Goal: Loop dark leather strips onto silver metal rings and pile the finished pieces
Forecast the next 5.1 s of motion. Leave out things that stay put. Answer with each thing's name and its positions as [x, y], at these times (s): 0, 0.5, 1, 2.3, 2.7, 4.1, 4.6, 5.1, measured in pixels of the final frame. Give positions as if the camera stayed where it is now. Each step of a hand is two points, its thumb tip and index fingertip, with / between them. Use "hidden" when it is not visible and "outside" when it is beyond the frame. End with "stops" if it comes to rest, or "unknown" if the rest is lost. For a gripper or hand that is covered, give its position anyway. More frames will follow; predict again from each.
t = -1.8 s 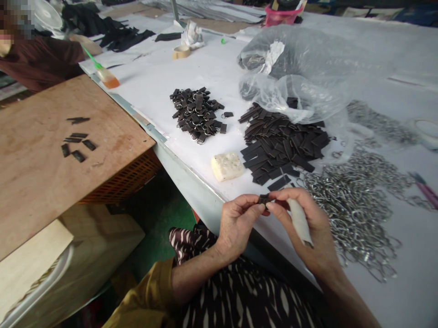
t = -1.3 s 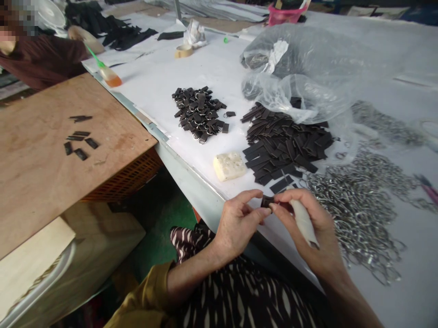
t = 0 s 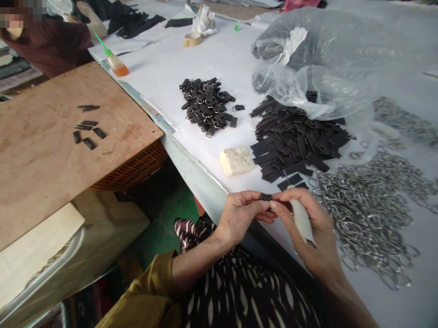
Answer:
dark leather strip looped on a metal ring: [266, 198] [263, 196] [246, 191] [228, 184] [229, 184] [242, 193] [240, 194] [243, 195]
white-handled awl: [302, 220] [300, 219] [317, 208] [263, 168] [276, 172] [315, 204] [342, 200] [327, 208]
left hand: [273, 203]/[277, 204] [268, 199]/[270, 203] [252, 192]/[252, 195] [234, 182]/[238, 187] [234, 183]/[238, 188] [247, 194]/[250, 200] [245, 195]/[246, 200] [249, 195]/[250, 200]
right hand: [276, 203]/[280, 202] [274, 201]/[279, 200] [284, 192]/[282, 185] [239, 163]/[241, 167] [248, 166]/[251, 168] [275, 199]/[276, 200] [298, 193]/[302, 194] [286, 195]/[289, 188]

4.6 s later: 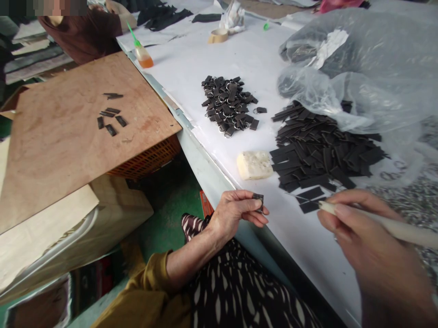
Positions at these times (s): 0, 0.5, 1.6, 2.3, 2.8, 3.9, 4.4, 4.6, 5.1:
dark leather strip looped on a metal ring: [258, 200] [262, 202] [278, 211] [282, 214] [286, 215] [299, 223] [299, 225] [299, 226] [293, 215]
white-handled awl: [383, 225] [361, 231] [317, 237] [320, 239] [327, 241] [344, 252] stops
left hand: [264, 202]/[264, 207] [269, 203]/[268, 208] [282, 215]/[273, 212] [289, 219]/[278, 213] [289, 221]/[281, 216] [301, 230]/[295, 224] [301, 232]/[295, 226] [304, 234]/[298, 229] [298, 221]/[290, 216]
right hand: [325, 209]/[331, 210] [311, 209]/[314, 202] [287, 216]/[290, 210] [292, 218]/[297, 213] [295, 218]/[300, 213] [311, 225]/[316, 223] [312, 229]/[315, 226] stops

